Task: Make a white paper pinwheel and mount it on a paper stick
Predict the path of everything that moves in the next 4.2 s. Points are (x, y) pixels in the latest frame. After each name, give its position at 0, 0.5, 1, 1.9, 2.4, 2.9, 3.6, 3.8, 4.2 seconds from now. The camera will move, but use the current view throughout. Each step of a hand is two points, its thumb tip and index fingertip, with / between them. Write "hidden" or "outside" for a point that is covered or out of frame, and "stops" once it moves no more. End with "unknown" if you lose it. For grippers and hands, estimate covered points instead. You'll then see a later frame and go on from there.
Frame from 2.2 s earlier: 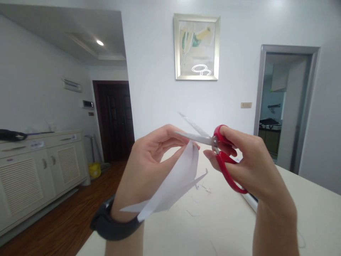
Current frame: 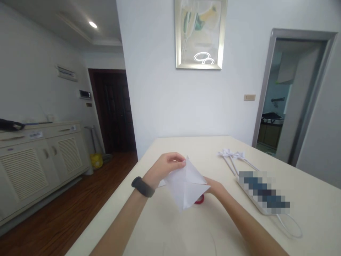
red-handled scissors: (199, 200) (192, 199) stops
white paper pinwheel sheet: (186, 183) (187, 196) (185, 196) (185, 196) (186, 189) (183, 182) stops
left hand: (187, 163)/(186, 165) (187, 179)/(187, 179) (185, 181)/(186, 179) (183, 184)/(184, 176) (185, 184)/(187, 180) (182, 181)/(183, 172) (183, 179)/(183, 173) stops
right hand: (189, 186)/(188, 182) (188, 175)/(187, 174) (188, 178)/(185, 179) (187, 178)/(185, 180) (188, 175)/(187, 177) (187, 178)/(185, 179) (187, 179)/(183, 180) (187, 179)/(183, 180) (189, 179)/(183, 180)

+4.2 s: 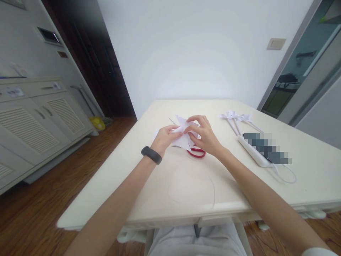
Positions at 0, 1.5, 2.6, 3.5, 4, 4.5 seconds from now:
white paper pinwheel sheet: (184, 135) (186, 136) (186, 136) (179, 128) (178, 124) (179, 125)
left hand: (184, 133)/(185, 129) (186, 137)/(186, 130) (186, 136)/(187, 130) (178, 129)/(177, 124) (175, 125)/(174, 120) (176, 126)/(174, 121)
right hand: (192, 134)/(185, 134) (189, 132)/(188, 133) (189, 131)/(187, 132) (192, 130)/(189, 127) (188, 130)/(190, 128) (185, 133)/(184, 138)

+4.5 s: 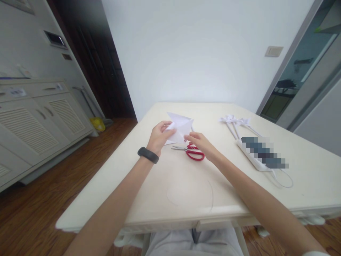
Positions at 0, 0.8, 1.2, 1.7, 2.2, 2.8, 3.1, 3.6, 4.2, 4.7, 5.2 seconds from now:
white paper pinwheel sheet: (180, 128) (179, 127) (177, 128) (175, 127) (175, 126) (178, 129) (181, 140) (182, 136) (179, 132) (182, 134) (183, 135)
left hand: (177, 129)/(174, 124) (175, 128)/(172, 124) (173, 128)/(171, 124) (173, 128)/(172, 123) (173, 127)/(172, 123) (176, 129)/(174, 126) (184, 139)/(183, 133) (182, 137)/(180, 132) (177, 132)/(177, 127) (181, 136)/(180, 130) (183, 136)/(183, 131)
right hand: (185, 136)/(184, 140) (185, 142)/(185, 143) (189, 135)/(190, 126) (187, 139)/(183, 135) (188, 138)/(184, 139) (189, 134)/(186, 135) (187, 136)/(184, 137) (189, 134)/(187, 133) (188, 139)/(186, 140) (187, 137)/(187, 137) (188, 136)/(188, 137)

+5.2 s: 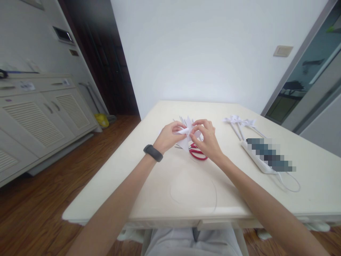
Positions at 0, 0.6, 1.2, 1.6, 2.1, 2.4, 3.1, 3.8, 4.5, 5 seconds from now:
white paper pinwheel sheet: (188, 134) (188, 133) (189, 133) (189, 132) (190, 129) (190, 129) (189, 131) (187, 130) (195, 137) (202, 145)
left hand: (187, 135)/(187, 130) (187, 135)/(188, 130) (190, 135)/(189, 128) (189, 133)/(188, 126) (187, 132)/(185, 124) (186, 132)/(185, 125) (187, 134)/(187, 128) (182, 133)/(182, 128) (194, 138)/(193, 133) (201, 145)/(201, 141)
right hand: (192, 135)/(192, 136) (192, 135)/(192, 135) (193, 134)/(192, 134) (193, 133)/(193, 133) (211, 119)/(207, 119) (203, 123)/(200, 124) (202, 129)/(200, 130) (202, 130)/(197, 130) (214, 129)/(207, 120) (215, 143)/(211, 141)

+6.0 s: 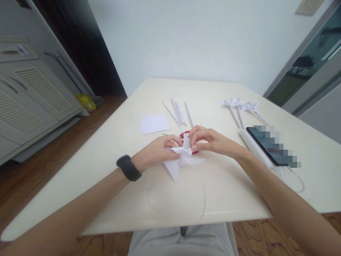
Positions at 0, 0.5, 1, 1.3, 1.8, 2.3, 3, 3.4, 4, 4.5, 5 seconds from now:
white paper pinwheel sheet: (184, 154) (184, 163) (182, 161) (182, 160) (184, 161) (184, 163) (183, 162) stops
left hand: (182, 156)/(186, 148) (182, 164)/(187, 157) (182, 163)/(184, 154) stops
right hand: (194, 150)/(194, 151) (188, 159)/(189, 160) (187, 158)/(188, 160) (190, 161)/(191, 163) (199, 157)/(195, 159) (194, 162)/(194, 162) (187, 160)/(188, 158) (190, 162)/(195, 160) (187, 160)/(191, 158) (191, 160)/(191, 160) (187, 161)/(190, 159)

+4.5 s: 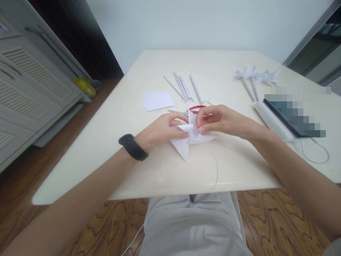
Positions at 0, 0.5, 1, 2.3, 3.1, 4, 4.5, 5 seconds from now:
white paper pinwheel sheet: (191, 132) (190, 134) (188, 133) (187, 133) (188, 129) (192, 117) (195, 112) (197, 111)
left hand: (189, 134)/(192, 124) (190, 136)/(192, 125) (189, 134)/(191, 124) (190, 134)/(191, 122) (187, 130)/(190, 119) (185, 122)/(186, 110) (179, 108)/(179, 109) (180, 102)/(187, 107)
right hand: (201, 131)/(201, 131) (196, 132)/(199, 130) (194, 131)/(196, 129) (193, 128)/(196, 127) (191, 130)/(189, 119) (197, 117)/(191, 117) (202, 111)/(197, 113) (202, 110)/(197, 112)

